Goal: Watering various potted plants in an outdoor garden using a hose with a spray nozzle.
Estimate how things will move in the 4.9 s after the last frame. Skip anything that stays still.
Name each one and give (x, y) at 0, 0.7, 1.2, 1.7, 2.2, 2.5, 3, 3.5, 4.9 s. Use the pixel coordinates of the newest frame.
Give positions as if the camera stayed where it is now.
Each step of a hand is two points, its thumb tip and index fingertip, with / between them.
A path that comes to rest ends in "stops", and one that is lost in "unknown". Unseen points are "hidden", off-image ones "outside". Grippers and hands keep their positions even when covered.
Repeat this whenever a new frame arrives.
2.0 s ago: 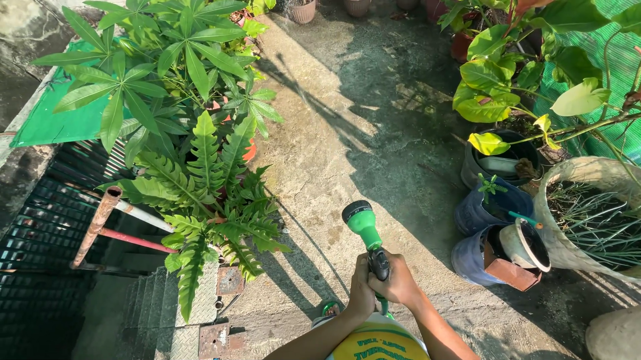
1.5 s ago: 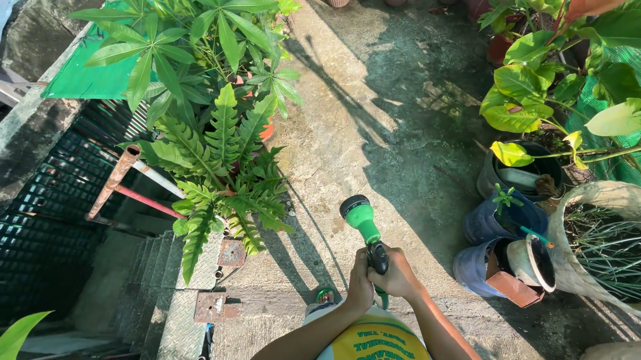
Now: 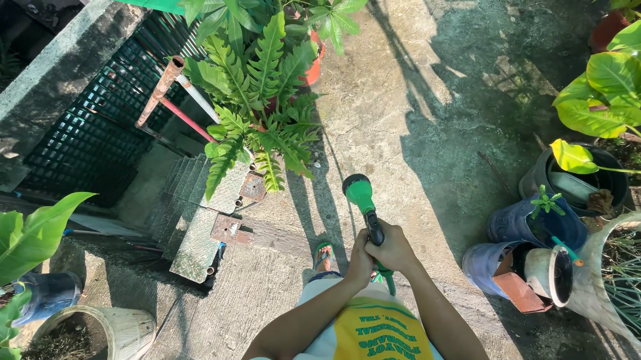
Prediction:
green and black spray nozzle: (367, 207) (317, 216) (298, 215) (303, 253) (270, 318) outside outside outside outside
green garden hose: (391, 285) (357, 290) (332, 301) (347, 342) outside outside outside outside outside
left hand: (362, 232)/(376, 239) (313, 238)/(336, 240) (298, 243)/(316, 239) (314, 284)/(325, 277) (282, 355)/(297, 339) outside outside outside outside
right hand: (368, 245)/(372, 235) (322, 248)/(326, 242) (303, 245)/(309, 242) (309, 289)/(313, 282) (277, 359)/(287, 347) outside outside outside outside

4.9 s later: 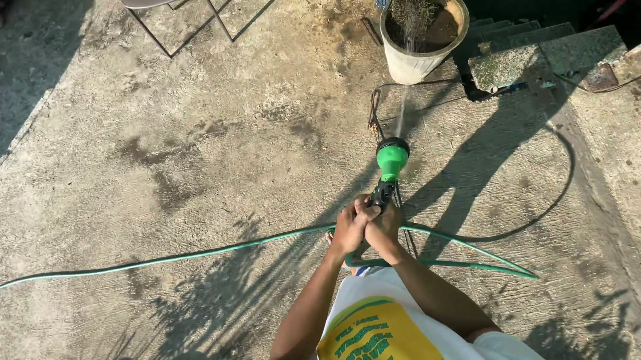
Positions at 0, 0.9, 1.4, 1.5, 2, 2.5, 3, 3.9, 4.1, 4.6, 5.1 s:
green and black spray nozzle: (389, 176) (210, 142) (138, 146) (125, 144) (44, 119) outside outside outside outside outside outside
green garden hose: (240, 245) (69, 231) (11, 241) outside outside outside outside outside outside outside outside
left hand: (375, 209)/(376, 198) (191, 167)/(206, 155) (115, 176)/(133, 163) (101, 173)/(123, 161) (2, 154)/(47, 135) outside outside outside outside outside outside
right hand: (360, 202)/(365, 202) (184, 162)/(197, 163) (114, 167)/(124, 169) (101, 165)/(113, 166) (28, 148)/(48, 138) outside outside outside outside outside outside

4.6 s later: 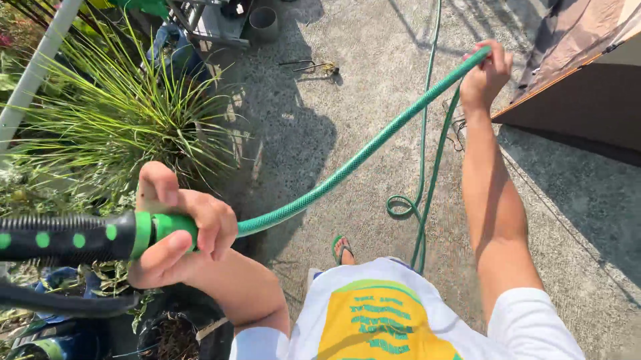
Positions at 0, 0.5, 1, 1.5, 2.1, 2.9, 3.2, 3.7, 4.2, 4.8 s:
green and black spray nozzle: (50, 245) outside outside outside outside outside outside outside outside outside
green garden hose: (371, 148) (376, 98) (390, 56) outside outside outside outside outside outside outside
left hand: (179, 237)/(167, 198) (281, 57)/(268, 35) outside outside outside outside outside outside outside outside
right hand: (481, 48)/(479, 45) (449, 61)/(448, 51) (429, 81)/(424, 70) outside outside outside outside outside outside outside

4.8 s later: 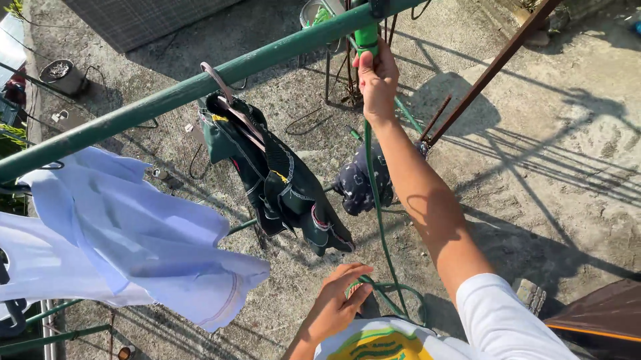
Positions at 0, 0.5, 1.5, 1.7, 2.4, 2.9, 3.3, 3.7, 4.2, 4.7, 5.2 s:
green garden hose: (381, 220) outside stops
left hand: (371, 286)/(372, 268) (398, 267)/(401, 240) outside outside outside outside outside outside outside outside outside
right hand: (365, 51)/(363, 40) (435, 210)/(460, 185) outside outside outside outside outside outside outside outside outside

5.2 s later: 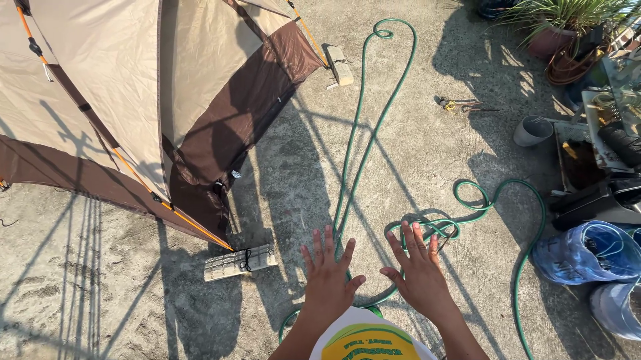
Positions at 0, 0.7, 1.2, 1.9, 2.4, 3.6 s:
left hand: (365, 275)/(352, 239) (364, 273)/(353, 238) (364, 271)/(353, 234) (362, 272)/(352, 235) (361, 273)/(351, 237) (370, 263)/(380, 237)
right hand: (382, 270)/(390, 232) (382, 266)/(391, 230) (380, 265)/(389, 229) (378, 266)/(388, 230) (377, 267)/(386, 230) (391, 250)/(396, 237)

